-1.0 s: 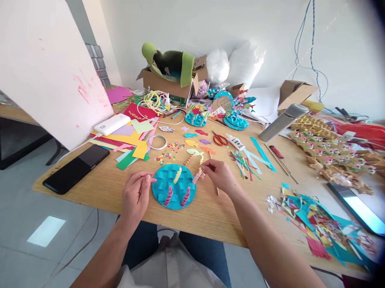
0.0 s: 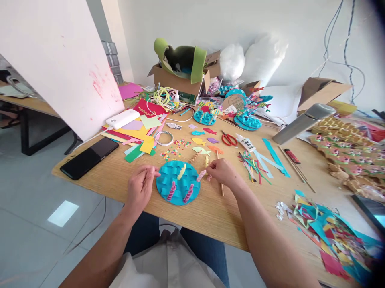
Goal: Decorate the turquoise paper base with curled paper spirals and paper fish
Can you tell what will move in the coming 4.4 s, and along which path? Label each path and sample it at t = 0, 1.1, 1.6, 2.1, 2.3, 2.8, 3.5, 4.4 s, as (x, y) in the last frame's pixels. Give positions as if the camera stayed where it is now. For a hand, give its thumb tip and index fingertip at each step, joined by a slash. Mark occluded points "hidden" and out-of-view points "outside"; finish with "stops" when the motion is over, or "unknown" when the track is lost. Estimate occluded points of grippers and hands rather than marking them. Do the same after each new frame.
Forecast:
yellow paper spiral: (206, 162) (198, 152) (193, 154) (181, 153) (159, 148) (157, 163) stops
left hand: (153, 169)/(161, 175) (206, 159)/(201, 165) (199, 164)/(198, 162) (187, 160)/(183, 161) (165, 154)/(162, 156) (161, 168)/(157, 169) (162, 170)/(158, 172) (162, 171)/(158, 172)
right hand: (210, 170)/(211, 176) (200, 174)/(199, 175) (192, 173)/(195, 178) (196, 170)/(196, 171) (204, 161)/(204, 168) (200, 160)/(201, 168) stops

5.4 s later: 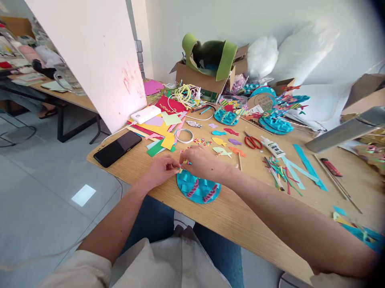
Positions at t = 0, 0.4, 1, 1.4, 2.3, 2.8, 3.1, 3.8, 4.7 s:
yellow paper spiral: (180, 170) (181, 170) (180, 170) (181, 168) (184, 165) (184, 160) (185, 160) (187, 161) (191, 165)
left hand: (180, 171)/(179, 170) (179, 171)/(180, 174) (179, 172)/(179, 172) (179, 171)/(179, 172) (180, 174)/(181, 170) (188, 170)/(184, 164) (189, 167)/(185, 167) (191, 170)/(188, 161) (166, 140)/(180, 152)
right hand: (183, 164)/(181, 164) (184, 165)/(182, 165) (184, 165)/(181, 166) (183, 166)/(182, 167) (190, 169)/(184, 157) (188, 162)/(188, 160) (186, 161)/(189, 163) (198, 144)/(206, 153) (219, 158)/(223, 165)

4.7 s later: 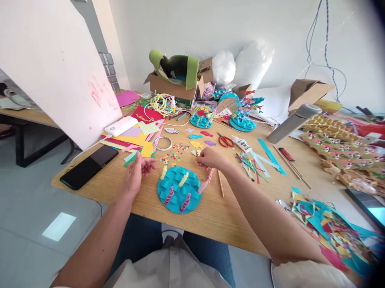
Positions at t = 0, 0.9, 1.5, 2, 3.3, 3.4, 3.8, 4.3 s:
orange-brown paper spiral: (198, 158) (187, 145) (186, 148) (210, 159) (200, 153) (200, 153) (199, 153) (197, 156)
left hand: (139, 151)/(156, 161) (185, 144)/(184, 141) (187, 147)/(184, 146) (174, 156)/(172, 159) (188, 156)/(188, 158) (189, 156)/(190, 157) (195, 153)/(197, 152) (193, 160)/(197, 153)
right hand: (196, 160)/(201, 167) (190, 153)/(194, 156) (185, 157)/(186, 159) (201, 169)/(209, 174) (197, 158)/(199, 162) stops

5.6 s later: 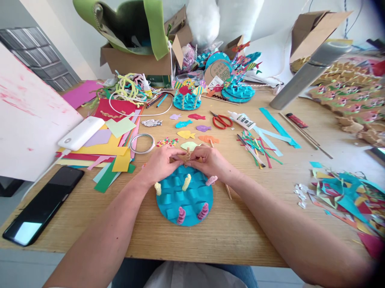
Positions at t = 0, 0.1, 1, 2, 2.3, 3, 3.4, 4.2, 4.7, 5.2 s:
turquoise woven paper base: (184, 194) (184, 194) (184, 194) (184, 194) (184, 194) (184, 194) (184, 194) (184, 194) (184, 194) (191, 178)
yellow paper spiral: (158, 189) (158, 189) (158, 189) (158, 189) (158, 189) (158, 189) (158, 189) (158, 189) (158, 189) (177, 192)
orange-brown paper spiral: (187, 156) (187, 156) (190, 158) (189, 157) (188, 158) (185, 161) (186, 161) (188, 160) (188, 161) (177, 149)
left hand: (182, 161)/(188, 155) (183, 159)/(188, 154) (192, 159)/(191, 157) (191, 160)/(190, 158) (190, 159)/(190, 156) (189, 159)/(188, 159) (188, 159)/(187, 159) (181, 156)/(186, 156) (181, 160)/(185, 158) (177, 151)/(181, 148)
right hand: (187, 164)/(190, 166) (187, 163)/(189, 166) (187, 166)/(195, 167) (188, 164)/(192, 168) (187, 168)/(191, 168) (188, 151)/(187, 154) (188, 150)/(188, 157) (199, 164)/(195, 163) (205, 167)/(216, 168) (206, 145)/(211, 150)

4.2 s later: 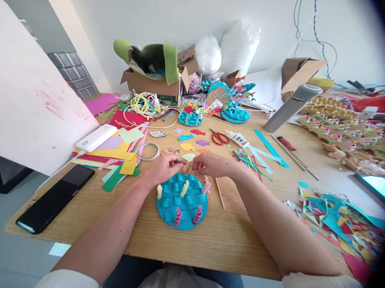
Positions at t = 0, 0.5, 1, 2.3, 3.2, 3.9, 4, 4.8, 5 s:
turquoise woven paper base: (182, 201) (182, 201) (189, 185) (191, 185) (191, 191) stops
yellow paper spiral: (159, 191) (159, 191) (176, 196) (177, 192) (174, 195) stops
orange-brown paper spiral: (188, 169) (188, 170) (179, 159) (182, 158) hidden hidden hidden hidden hidden
light pink paper spiral: (206, 179) (206, 179) hidden (214, 160) (193, 146) (188, 153) (188, 153) (186, 154) (184, 150)
left hand: (183, 165)/(186, 165) (182, 168)/(186, 167) (179, 160)/(182, 158) (173, 169)/(181, 157) (186, 159)/(185, 153) (185, 162)/(184, 162) stops
right hand: (198, 173)/(194, 172) (202, 177)/(212, 179) (204, 157)/(208, 162) (208, 151)/(213, 152) (189, 152)/(193, 151) (186, 147)/(183, 151) (185, 147)/(183, 151) (187, 143)/(184, 144) (181, 161)/(181, 160)

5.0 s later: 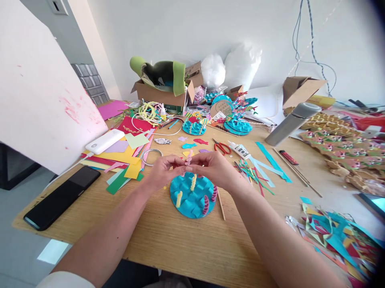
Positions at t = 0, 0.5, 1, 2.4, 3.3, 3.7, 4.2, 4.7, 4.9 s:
light pink paper spiral: (189, 158) (217, 139) (223, 167) (187, 159) (177, 168) (177, 171) stops
left hand: (189, 169)/(186, 169) (181, 157)/(179, 154) (162, 189)/(169, 181) (187, 171)/(186, 168) (183, 177)/(179, 176) stops
right hand: (185, 168)/(185, 167) (210, 139)/(208, 145) (215, 169)/(219, 174) (182, 163)/(188, 167) (212, 149)/(214, 156) stops

